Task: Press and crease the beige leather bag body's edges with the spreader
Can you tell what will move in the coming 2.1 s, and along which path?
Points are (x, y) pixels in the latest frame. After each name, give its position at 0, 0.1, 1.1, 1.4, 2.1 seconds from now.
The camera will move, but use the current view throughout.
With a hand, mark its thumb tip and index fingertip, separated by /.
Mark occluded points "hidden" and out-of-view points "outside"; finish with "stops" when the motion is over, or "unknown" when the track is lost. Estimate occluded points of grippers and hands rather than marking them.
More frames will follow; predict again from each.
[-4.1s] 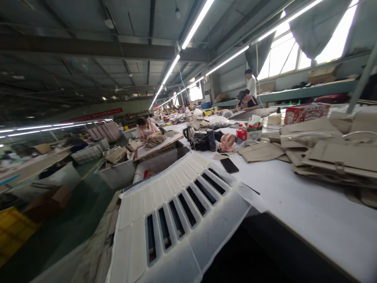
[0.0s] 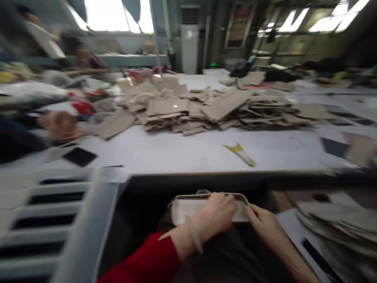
beige leather bag body: (203, 209) (208, 210) (219, 214) stops
left hand: (232, 218)/(230, 213) (236, 217)/(238, 215) (244, 200)/(251, 205) stops

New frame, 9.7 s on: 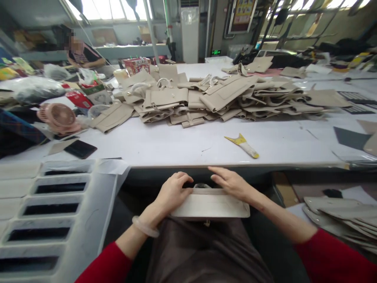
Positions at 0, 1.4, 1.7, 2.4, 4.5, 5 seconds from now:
left hand: (193, 190)/(194, 185) (230, 209)/(227, 215) (230, 211)/(228, 216) (230, 212)/(228, 215) unknown

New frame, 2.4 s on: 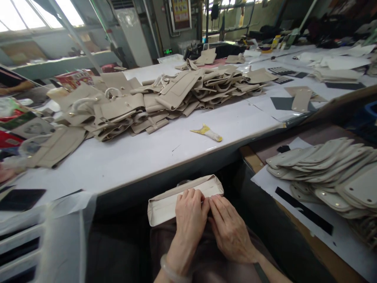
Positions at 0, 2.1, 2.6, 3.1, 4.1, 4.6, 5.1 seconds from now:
beige leather bag body: (184, 199) (179, 203) (178, 201) (181, 201) (192, 197) (188, 198) (191, 187)
right hand: (214, 218)/(209, 202) (174, 234)/(159, 225) (164, 235)/(153, 224) (214, 204)/(210, 197) unknown

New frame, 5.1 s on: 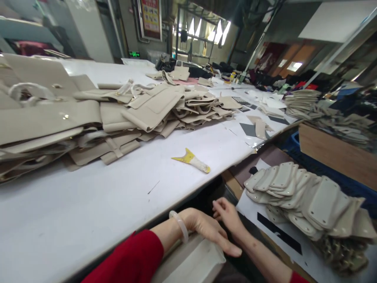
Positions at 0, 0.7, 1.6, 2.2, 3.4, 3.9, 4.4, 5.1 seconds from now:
beige leather bag body: (187, 267) outside outside outside outside outside outside outside
yellow spreader with taped handle: (193, 161) (236, 193) outside outside (211, 221) (201, 222) (203, 220) (223, 217)
left hand: (241, 264)/(222, 255) (221, 270)/(231, 252) (226, 265)/(231, 238) (224, 263)/(234, 219) (216, 239)/(214, 239) (213, 238)/(211, 251) (214, 241)/(208, 259) (214, 240)/(204, 222)
right hand: (214, 198)/(214, 204) (238, 201)/(232, 196) (228, 271)/outside (221, 265)/outside (208, 223)/(203, 244) (198, 225)/(194, 237) (202, 232)/(201, 238) (213, 211)/(222, 213)

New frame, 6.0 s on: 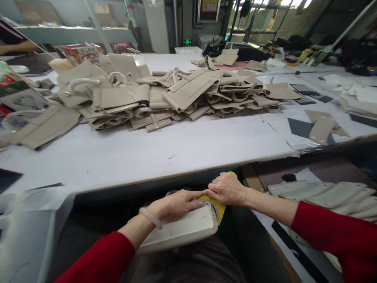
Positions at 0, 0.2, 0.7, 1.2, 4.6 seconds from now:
yellow spreader with taped handle: (220, 201) (221, 203) (221, 207) (219, 215) (130, 209)
left hand: (205, 203)/(209, 195) (205, 204)/(209, 196) (205, 203)/(210, 199) (204, 206)/(208, 203) unknown
right hand: (205, 192)/(216, 193) (205, 192)/(216, 194) (207, 193)/(217, 198) (207, 199)/(216, 206) (107, 226)/(128, 209)

